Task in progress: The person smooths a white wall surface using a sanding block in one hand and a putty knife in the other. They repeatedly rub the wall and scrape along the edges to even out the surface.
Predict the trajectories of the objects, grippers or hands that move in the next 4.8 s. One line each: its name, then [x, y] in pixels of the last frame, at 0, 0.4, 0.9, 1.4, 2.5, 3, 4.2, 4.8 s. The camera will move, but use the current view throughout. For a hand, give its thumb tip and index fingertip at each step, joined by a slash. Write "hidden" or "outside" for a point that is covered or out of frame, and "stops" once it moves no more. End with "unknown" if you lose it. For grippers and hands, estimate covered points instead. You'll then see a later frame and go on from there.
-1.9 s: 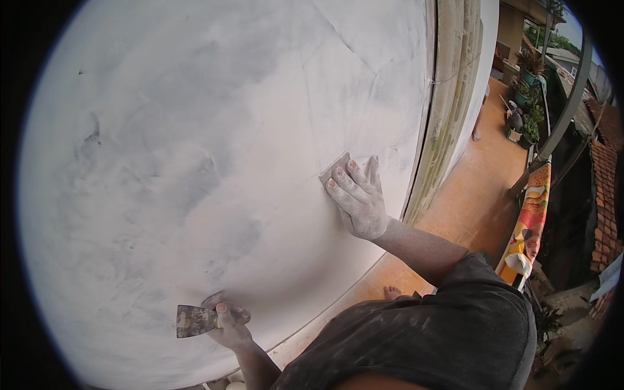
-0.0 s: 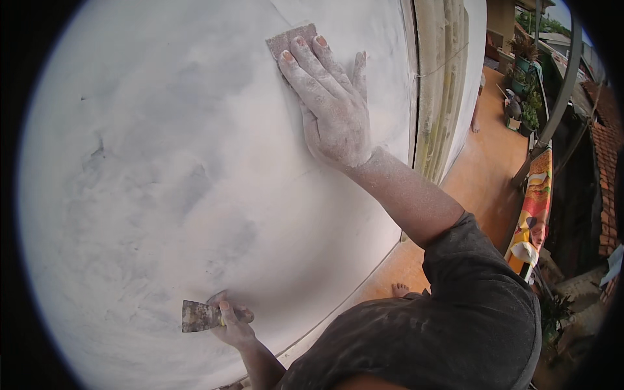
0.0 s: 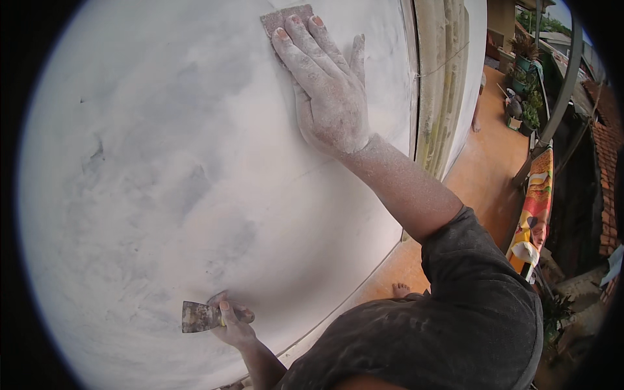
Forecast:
dusty reddish-brown sanding block: [292, 35] [306, 80] [302, 5] [302, 11] [338, 170] [343, 188] [312, 87] [322, 149]
right hand: [313, 92]/[286, 57] [326, 134]/[305, 111] [312, 66]/[301, 29] [318, 84]/[302, 55] [334, 191]/[321, 174] [338, 199]/[321, 180] [322, 131]/[303, 105] [330, 173]/[309, 148]

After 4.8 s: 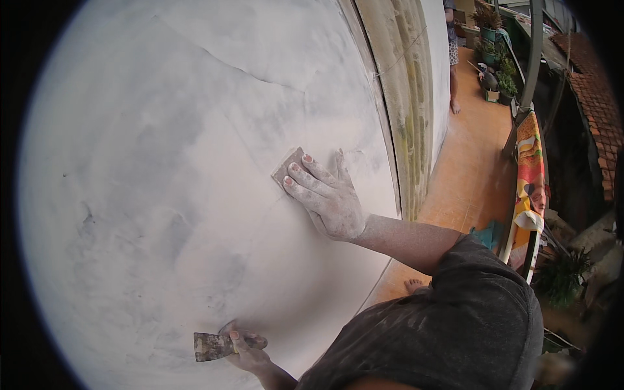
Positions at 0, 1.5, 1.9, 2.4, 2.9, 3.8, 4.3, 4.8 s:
dusty reddish-brown sanding block: [293, 172] [333, 73] [334, 74] [341, 99] [361, 146] [365, 278] [346, 323] [362, 252]
worn metal putty knife: [223, 344] [219, 350] [221, 352] [219, 354] [224, 353] [335, 305] [334, 344] [364, 274]
left hand: [231, 329]/[231, 323] [223, 331]/[226, 330] [224, 334]/[237, 340] [219, 335]/[236, 343] [224, 337]/[231, 339] [351, 301]/[340, 298] [344, 325]/[346, 325] [367, 248]/[360, 249]
right hand: [305, 193]/[279, 174] [336, 113]/[331, 86] [348, 128]/[339, 107] [349, 134]/[338, 113] [356, 155]/[343, 141] [367, 268]/[360, 270] [350, 309]/[333, 300] [398, 252]/[361, 250]

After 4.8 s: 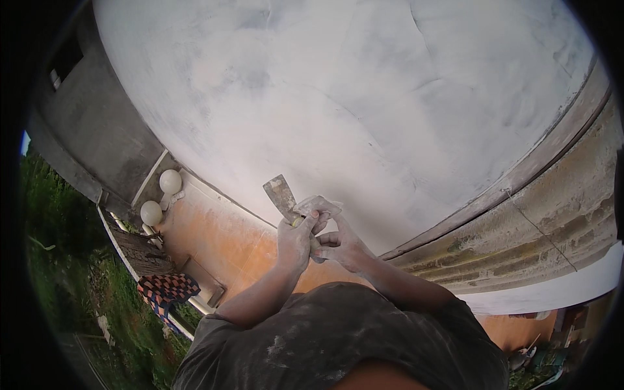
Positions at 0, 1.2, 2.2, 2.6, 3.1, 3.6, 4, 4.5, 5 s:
dusty reddish-brown sanding block: [314, 208] [265, 194] [265, 196] [276, 199] [295, 209] [293, 217] [262, 140] [345, 63] [319, 38]
worn metal putty knife: [291, 212] [319, 208] [323, 245] [333, 193] [350, 186] [336, 189] [396, 194] [472, 177] [443, 166]
left hand: [316, 211]/[316, 206] [260, 197]/[263, 194] [251, 197]/[256, 204] [261, 202]/[271, 209] [279, 214]/[289, 218] [283, 211]/[300, 203] [270, 146]/[262, 115] [371, 89]/[351, 47] [351, 78]/[322, 39]
right hand: [315, 246]/[319, 209] [331, 227]/[328, 205] [330, 255]/[335, 250] [314, 217]/[317, 212] [319, 213]/[324, 209] [318, 216]/[322, 209] [392, 233]/[408, 204] [439, 213]/[472, 195] [434, 209]/[453, 192]

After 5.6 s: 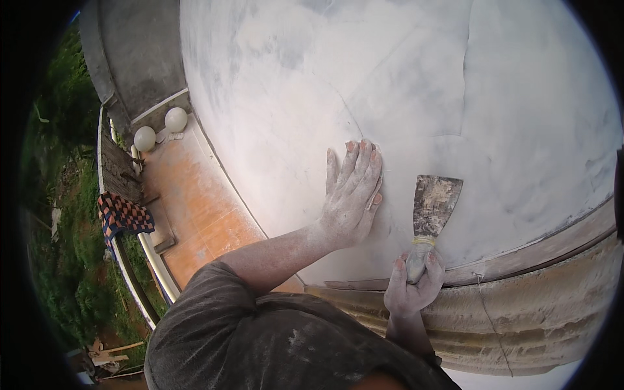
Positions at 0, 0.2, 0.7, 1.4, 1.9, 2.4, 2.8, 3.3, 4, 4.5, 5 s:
dusty reddish-brown sanding block: [365, 175] [353, 41] [371, 98] [384, 21] [395, 16] [404, 95] [398, 112] [393, 52] [389, 99] [412, 5] [418, 40]
left hand: [375, 170]/[373, 127] [371, 94]/[360, 46] [389, 123]/[385, 73] [397, 68]/[399, 15] [411, 57]/[413, 5] [412, 116]/[423, 66] [407, 110]/[416, 60] [407, 76]/[412, 22] [398, 109]/[410, 65] [418, 68]/[427, 17] [429, 78]/[439, 24]

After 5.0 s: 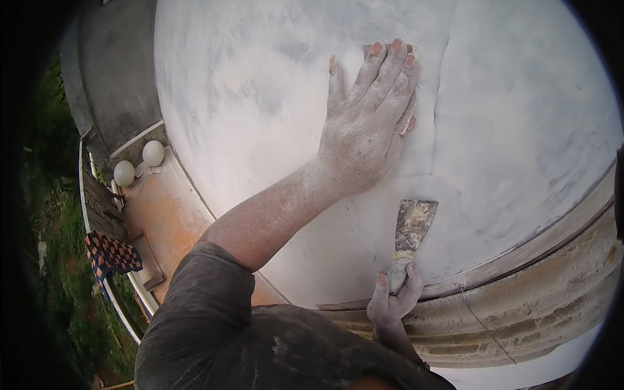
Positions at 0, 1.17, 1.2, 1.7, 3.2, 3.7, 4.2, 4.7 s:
dusty reddish-brown sanding block: [390, 83] [376, 27] [370, 43] [369, 157] [356, 132] [352, 117] [340, 28] [361, 102]
left hand: [401, 118]/[410, 66] [390, 90]/[398, 43] [388, 87]/[395, 39] [376, 164]/[389, 120] [370, 136]/[365, 84] [365, 134]/[365, 88] [359, 82]/[355, 32] [368, 126]/[377, 76]

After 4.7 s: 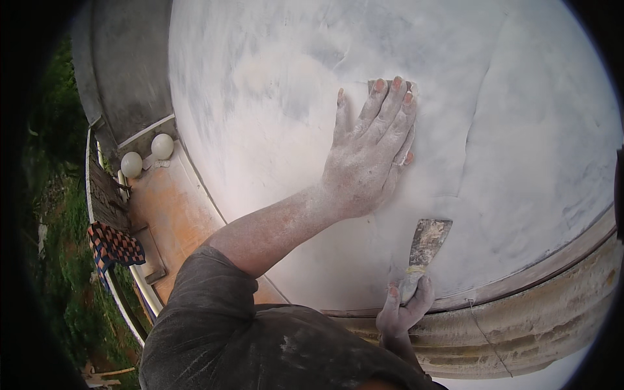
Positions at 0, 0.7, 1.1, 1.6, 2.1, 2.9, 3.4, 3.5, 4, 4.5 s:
dusty reddish-brown sanding block: [392, 117] [378, 22] [379, 17] [370, 64] [388, 158] [398, 108] [374, 125] [386, 237] [400, 241] [414, 242]
worn metal putty knife: [421, 258] [422, 258] [422, 252] [423, 252] [428, 256] [435, 276] [443, 268] [442, 270] [442, 275] [466, 276]
left hand: [396, 141]/[411, 92] [397, 77]/[391, 25] [397, 64]/[391, 16] [397, 105]/[378, 53] [404, 187]/[402, 142] [414, 166]/[405, 117] [391, 161]/[371, 115] [396, 246]/[395, 212] [411, 233]/[414, 197] [418, 252]/[430, 222]
right hand: [397, 286]/[426, 280] [391, 290]/[423, 278] [395, 286]/[424, 275] [393, 285]/[421, 272] [394, 289]/[426, 276] [402, 315]/[434, 298] [405, 309]/[431, 293] [406, 307]/[432, 294] [404, 312]/[437, 296] [424, 309]/[460, 294]

